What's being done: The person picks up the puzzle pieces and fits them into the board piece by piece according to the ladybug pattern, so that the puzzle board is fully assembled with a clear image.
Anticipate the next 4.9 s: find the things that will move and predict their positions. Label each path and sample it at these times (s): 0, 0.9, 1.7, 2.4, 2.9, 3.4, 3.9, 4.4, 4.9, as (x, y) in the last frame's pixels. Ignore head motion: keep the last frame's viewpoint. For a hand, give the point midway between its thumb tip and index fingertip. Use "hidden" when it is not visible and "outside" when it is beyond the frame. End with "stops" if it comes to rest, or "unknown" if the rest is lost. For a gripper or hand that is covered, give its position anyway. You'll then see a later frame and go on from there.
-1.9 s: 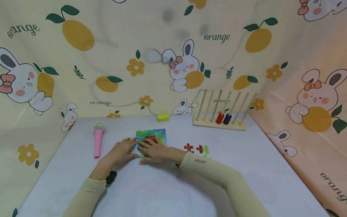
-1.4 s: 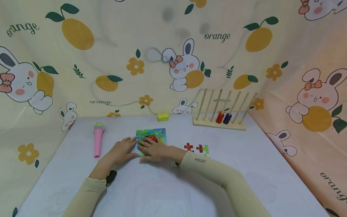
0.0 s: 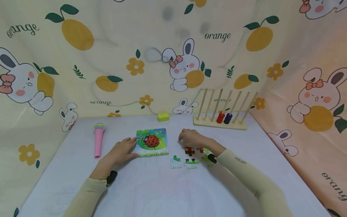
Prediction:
red ladybug body puzzle piece: (189, 150) (188, 148) (189, 148) (189, 147) (190, 146) (190, 147) (190, 147) (189, 146) (177, 140)
right hand: (183, 144) (189, 148) (190, 150) (191, 149) (192, 149) (191, 150) (191, 148) (190, 144) (177, 136)

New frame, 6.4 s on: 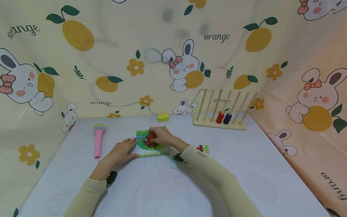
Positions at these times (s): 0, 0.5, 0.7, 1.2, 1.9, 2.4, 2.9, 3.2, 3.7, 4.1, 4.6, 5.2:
right hand: (153, 138) (152, 141) (152, 141) (151, 142) (151, 143) (151, 143) (151, 143) stops

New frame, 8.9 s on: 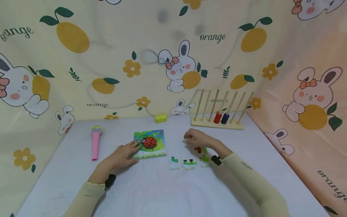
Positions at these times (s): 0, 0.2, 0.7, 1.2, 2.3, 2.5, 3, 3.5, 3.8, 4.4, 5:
red and green puzzle piece: (201, 150) (201, 150) (201, 149) (201, 148) (202, 147) (202, 147) (195, 145) (167, 140) (160, 141) stops
right hand: (189, 141) (197, 144) (206, 147) (206, 147) (205, 147) (204, 147) (197, 143) (169, 139) (162, 139) (159, 139) (158, 142)

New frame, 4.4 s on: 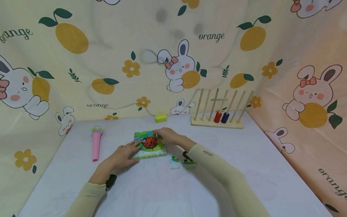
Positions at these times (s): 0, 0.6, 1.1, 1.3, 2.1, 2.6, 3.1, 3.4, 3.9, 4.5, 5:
right hand: (159, 139) (158, 141) (158, 143) (158, 143) (158, 143) (158, 143) (158, 143) (158, 143) (158, 143) (158, 143) (161, 151)

